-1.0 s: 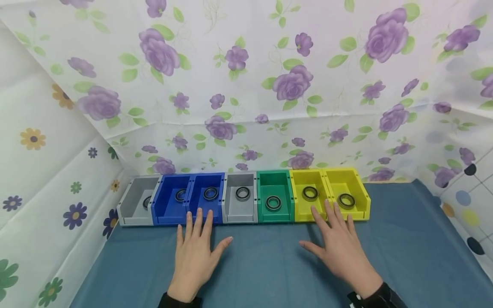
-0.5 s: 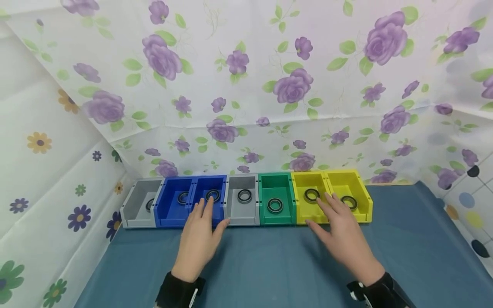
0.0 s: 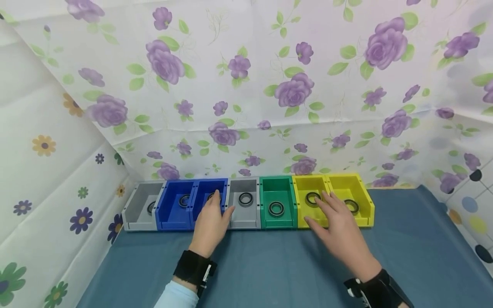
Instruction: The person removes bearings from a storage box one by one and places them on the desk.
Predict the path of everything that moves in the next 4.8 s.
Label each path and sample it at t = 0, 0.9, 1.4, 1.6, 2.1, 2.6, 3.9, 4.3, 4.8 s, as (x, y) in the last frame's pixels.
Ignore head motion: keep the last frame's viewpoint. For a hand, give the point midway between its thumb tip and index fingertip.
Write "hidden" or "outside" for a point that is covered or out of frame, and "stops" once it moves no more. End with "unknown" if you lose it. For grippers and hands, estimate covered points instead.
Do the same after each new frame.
black and silver ring bearing: (350, 206) (350, 206) (350, 206) (350, 206) (346, 204) (345, 205) (349, 207) (348, 221) (346, 234)
left hand: (224, 197) (226, 200) stops
right hand: (306, 207) (337, 184) (337, 191) (337, 194) (335, 199) (336, 202) (339, 204) (335, 220) (334, 236)

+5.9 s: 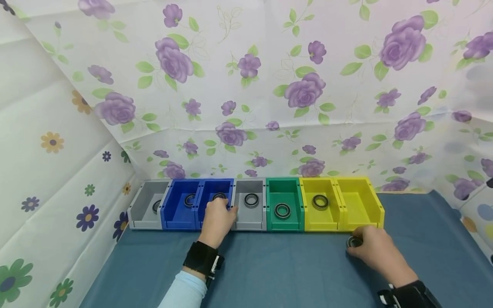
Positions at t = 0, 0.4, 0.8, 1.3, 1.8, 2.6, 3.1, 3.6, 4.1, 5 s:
black and silver ring bearing: (320, 202) (320, 202) (320, 202) (320, 202) hidden hidden (312, 208) (315, 207) (323, 208) (331, 242)
right hand: (343, 246) (337, 224) (311, 204) (306, 200) (308, 199) (307, 205) (307, 210) (306, 211) (311, 206) (319, 239)

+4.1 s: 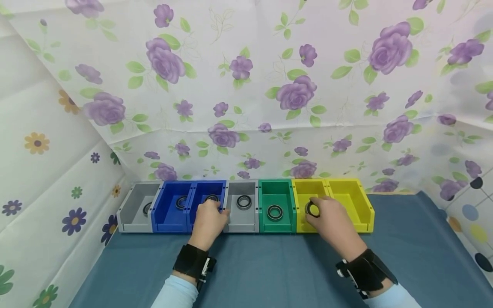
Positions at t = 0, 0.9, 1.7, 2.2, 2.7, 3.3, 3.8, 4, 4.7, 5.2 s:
black and silver ring bearing: (314, 209) (322, 243) (322, 250) (321, 249) hidden hidden hidden hidden (323, 250) (323, 250)
right hand: (303, 207) (310, 240) (311, 249) (309, 247) (293, 219) (267, 207) (262, 209) (262, 210) (265, 214) (266, 213)

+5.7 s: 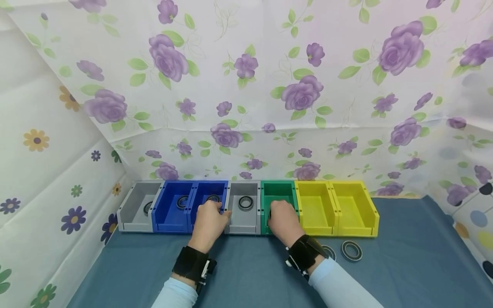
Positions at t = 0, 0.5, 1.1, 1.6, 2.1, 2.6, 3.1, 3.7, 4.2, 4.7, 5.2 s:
black and silver ring bearing: (271, 213) (273, 212) (284, 209) (294, 216) (299, 225) (293, 247) (292, 252) stops
right hand: (267, 216) (267, 215) (275, 206) (284, 211) (288, 223) (283, 245) (283, 251) (283, 251) (283, 222) (289, 200) (290, 208)

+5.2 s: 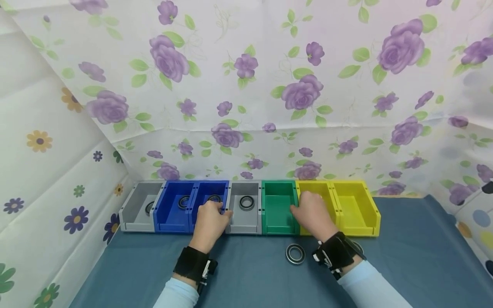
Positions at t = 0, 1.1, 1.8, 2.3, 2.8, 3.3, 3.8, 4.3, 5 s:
black and silver ring bearing: (246, 203) (246, 203) (246, 203) (245, 203) (247, 205) (248, 208) (243, 207) (257, 231) (267, 253)
left hand: (227, 206) (246, 193) (248, 199) (248, 205) (249, 209) (246, 210) (245, 202) (260, 229) (268, 250)

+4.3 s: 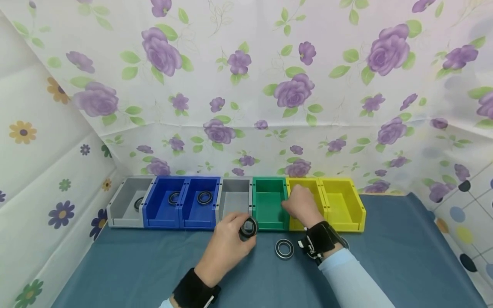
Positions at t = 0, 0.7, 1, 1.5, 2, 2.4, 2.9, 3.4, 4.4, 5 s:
black and silver ring bearing: (248, 227) (257, 248) stops
left hand: (251, 225) (258, 246) (258, 247) (257, 248) (230, 199) (205, 188) (210, 194) (210, 197) (208, 203) (208, 203)

